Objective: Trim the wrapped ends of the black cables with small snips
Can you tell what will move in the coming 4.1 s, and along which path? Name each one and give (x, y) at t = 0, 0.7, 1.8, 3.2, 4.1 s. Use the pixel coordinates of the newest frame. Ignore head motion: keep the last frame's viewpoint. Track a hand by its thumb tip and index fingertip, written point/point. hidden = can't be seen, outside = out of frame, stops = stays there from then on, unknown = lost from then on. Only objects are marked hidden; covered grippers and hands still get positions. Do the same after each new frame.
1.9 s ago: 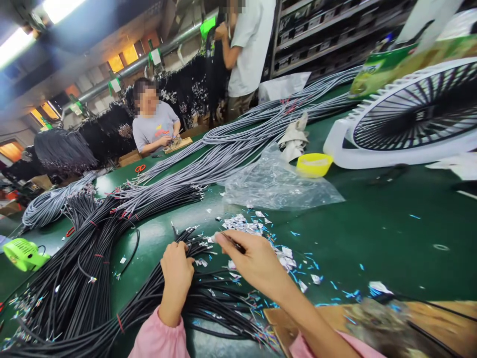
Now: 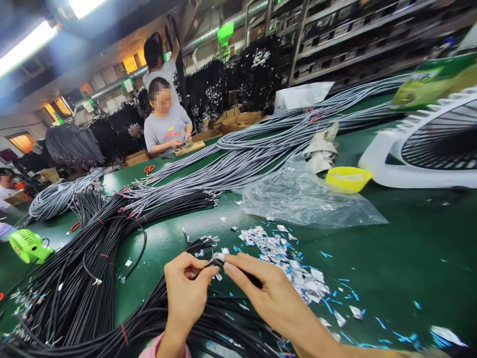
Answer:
small black snips: (250, 275) (258, 269) (247, 262) (246, 259) (251, 268)
left hand: (215, 265)/(212, 274) (218, 264)/(218, 268) (207, 263)/(220, 281) (216, 264)/(217, 272) (227, 265)/(225, 282)
right hand: (224, 262)/(211, 261) (227, 257)/(221, 260) (223, 261)/(236, 278) (226, 260)/(231, 274) (225, 255)/(234, 279)

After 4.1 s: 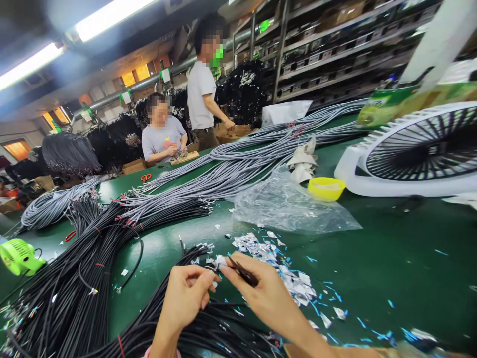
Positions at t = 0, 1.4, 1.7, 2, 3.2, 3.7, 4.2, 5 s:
small black snips: (243, 272) (240, 288) (244, 280) (245, 284) (254, 281) (240, 265) (251, 259) (248, 270)
black cable: (195, 278) (199, 283) (194, 284) (194, 284) (194, 281) (203, 287) stops
left hand: (221, 269)/(220, 287) (206, 269)/(215, 267) (205, 271)/(213, 266) (205, 272)/(213, 266) (209, 265)/(216, 287) (212, 274)/(222, 282) (215, 276)/(219, 288) (217, 277)/(223, 287)
right hand: (219, 260)/(228, 284) (222, 276)/(215, 283) (222, 268)/(210, 263) (220, 270)/(205, 272) (222, 272)/(219, 278) (219, 266)/(223, 276) (232, 250)/(238, 262) (222, 261)/(233, 281)

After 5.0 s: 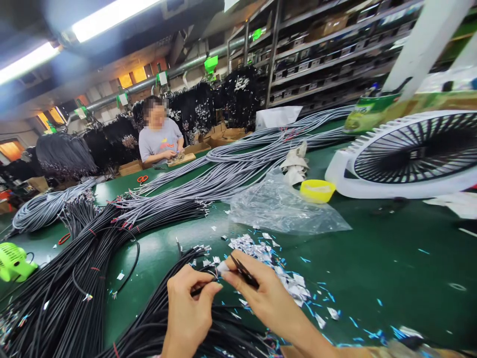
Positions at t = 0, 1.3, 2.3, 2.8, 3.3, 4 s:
small black snips: (244, 272) (246, 288) (247, 290) (242, 277) (235, 268) (253, 275)
left hand: (214, 280)/(220, 289) (198, 275)/(206, 286) (204, 266)/(200, 300) (215, 280)/(220, 297) (220, 276)/(223, 291) (216, 273)/(216, 291)
right hand: (219, 264)/(230, 284) (216, 272)/(202, 280) (218, 276)/(209, 285) (212, 278)/(227, 289) (220, 269)/(223, 283) (226, 262)/(231, 280)

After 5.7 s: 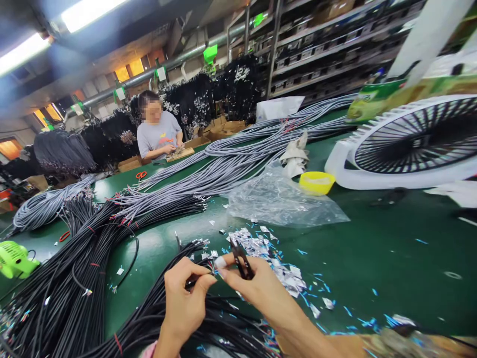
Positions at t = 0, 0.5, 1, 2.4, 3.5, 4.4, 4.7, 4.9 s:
small black snips: (241, 261) (250, 271) (229, 305) (243, 270) (243, 270) (239, 265) (238, 265) (240, 257)
black cable: (192, 281) (189, 269) hidden hidden hidden hidden hidden hidden
black cable: hidden hidden (211, 299) (194, 277) (189, 272) (196, 281) (197, 275) (188, 270)
left hand: (207, 271)/(212, 283) (198, 257)/(205, 273) (199, 282)/(207, 284) (204, 266)/(210, 274) (208, 262)/(209, 278) (212, 270)/(215, 285) (207, 261)/(205, 289) (205, 261)/(205, 277)
right hand: (215, 267)/(215, 269) (220, 262)/(213, 258) (233, 307)/(228, 316) (216, 264)/(212, 267) (216, 260)/(210, 264) (217, 260)/(223, 273) (217, 256)/(226, 272) (217, 249)/(223, 262)

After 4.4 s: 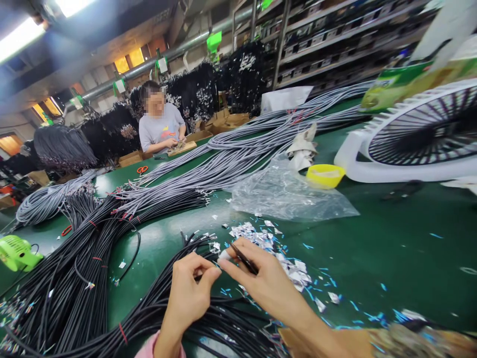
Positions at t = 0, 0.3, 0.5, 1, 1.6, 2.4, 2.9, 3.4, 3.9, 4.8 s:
small black snips: (244, 260) (242, 259) (245, 252) (233, 264) (236, 255) (239, 271) (240, 272) (240, 273) (241, 260) (256, 252)
black cable: (199, 275) (200, 269) (190, 264) (196, 274) (193, 272) (187, 276) (189, 278) (188, 269) (196, 278) (191, 272)
left hand: (215, 264)/(218, 278) (210, 255)/(208, 283) (208, 256)/(208, 271) (215, 266)/(213, 274) (216, 269)/(215, 273) (196, 260)/(203, 273) (195, 262)/(204, 275) (201, 255)/(205, 282) (219, 268)/(219, 285) (214, 257)/(211, 285)
right hand: (221, 255)/(227, 268) (221, 250)/(230, 267) (220, 243)/(227, 256) (220, 255)/(218, 268) (212, 255)/(222, 266) (214, 260)/(202, 260) (212, 261)/(202, 265) (214, 262)/(205, 263) (214, 256)/(225, 269) (230, 239)/(238, 253)

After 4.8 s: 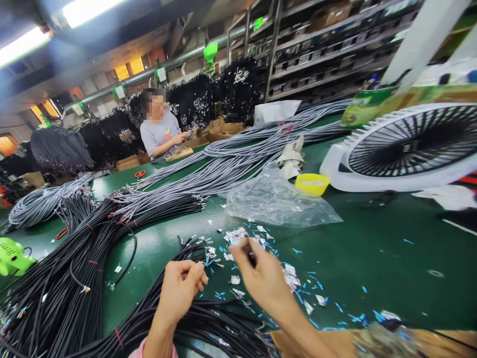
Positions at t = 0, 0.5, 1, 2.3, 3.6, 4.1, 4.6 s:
small black snips: (250, 255) (233, 261) (231, 269) (231, 265) (236, 275) (237, 262) (231, 253)
left hand: (210, 259)/(208, 287) (210, 267)/(212, 281) (206, 265)/(208, 270) (201, 263)/(206, 274) (198, 254)/(203, 280) (210, 269)/(211, 278) (208, 266)/(214, 276)
right hand: (226, 242)/(233, 256) (218, 248)/(230, 262) (211, 256)/(215, 273) (209, 259)/(214, 266) (213, 261)/(201, 264) (210, 258)/(222, 272) (210, 256)/(217, 265)

